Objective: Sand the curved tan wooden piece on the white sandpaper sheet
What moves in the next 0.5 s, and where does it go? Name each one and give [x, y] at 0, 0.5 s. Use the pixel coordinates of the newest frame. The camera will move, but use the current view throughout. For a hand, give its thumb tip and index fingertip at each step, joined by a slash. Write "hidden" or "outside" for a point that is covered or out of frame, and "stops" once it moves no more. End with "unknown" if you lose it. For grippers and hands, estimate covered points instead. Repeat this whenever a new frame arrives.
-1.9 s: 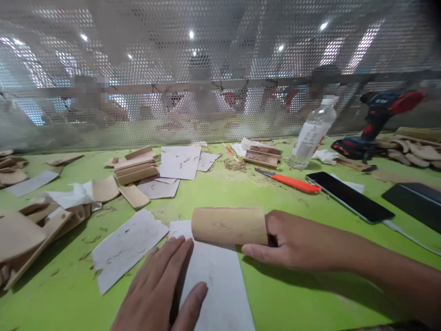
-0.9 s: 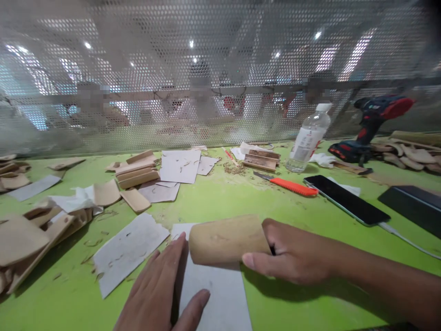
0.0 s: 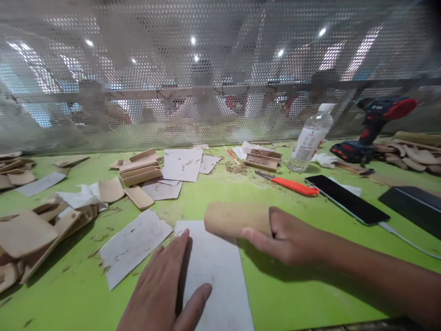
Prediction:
right hand: [242, 248]/[254, 256] [245, 257]/[250, 263]

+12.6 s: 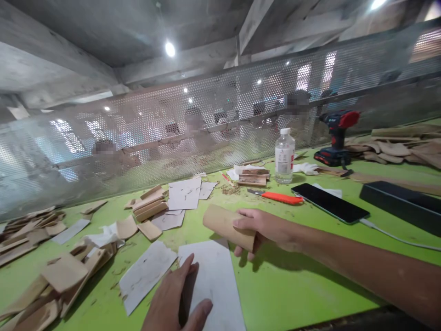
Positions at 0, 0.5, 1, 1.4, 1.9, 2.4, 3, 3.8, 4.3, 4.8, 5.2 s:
curved tan wooden piece: hidden [220, 249] [225, 245] [232, 238] [229, 258] [229, 256] [229, 254] [226, 261] stops
left hand: [197, 298]/[191, 258] [197, 299]/[193, 263] [197, 299]/[195, 262] [197, 299]/[194, 262] [197, 301]/[195, 264] [198, 300]/[195, 264] [198, 298]/[196, 264] [199, 295]/[197, 265] stops

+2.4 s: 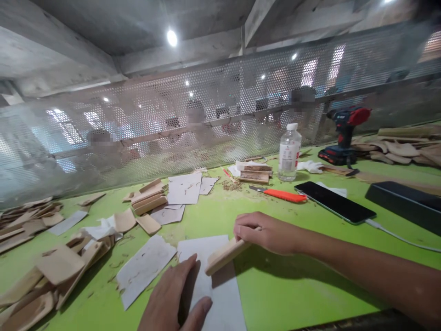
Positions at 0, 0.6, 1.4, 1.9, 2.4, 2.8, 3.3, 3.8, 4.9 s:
curved tan wooden piece: [229, 253] [230, 251] [227, 258] [226, 259] [225, 259] [225, 258] [229, 267] [226, 268] [229, 259]
right hand: [232, 230]/[240, 244] [233, 228]/[243, 244] [231, 240]/[237, 255] [231, 241]/[238, 257] [231, 240]/[238, 257] [231, 240]/[237, 256] [233, 240]/[235, 257] [235, 238]/[235, 255] [234, 234]/[237, 253]

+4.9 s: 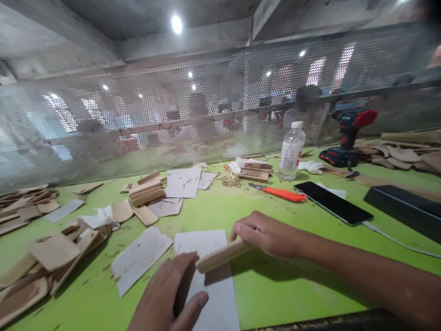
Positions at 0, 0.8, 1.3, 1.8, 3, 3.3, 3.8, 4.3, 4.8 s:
curved tan wooden piece: [225, 254] [224, 246] [217, 262] [225, 238] [223, 248] [222, 249] [224, 249] [220, 256] [222, 255]
right hand: [232, 229]/[233, 248] [232, 231]/[235, 250] [229, 238]/[237, 258] [231, 225]/[252, 242] [230, 227]/[243, 248] [229, 235]/[254, 249] [229, 235]/[257, 246] [229, 239]/[258, 249] [228, 241]/[257, 251]

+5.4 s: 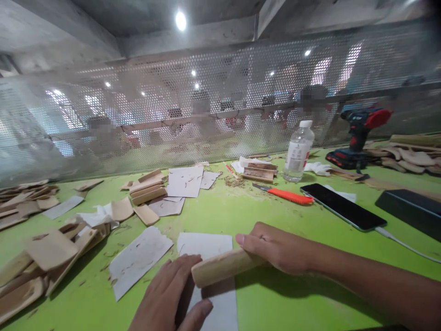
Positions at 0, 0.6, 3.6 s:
curved tan wooden piece: [226, 265] [228, 260] [227, 276]
left hand: [201, 299]/[199, 260] [202, 297]/[199, 259] [198, 296]/[192, 246]

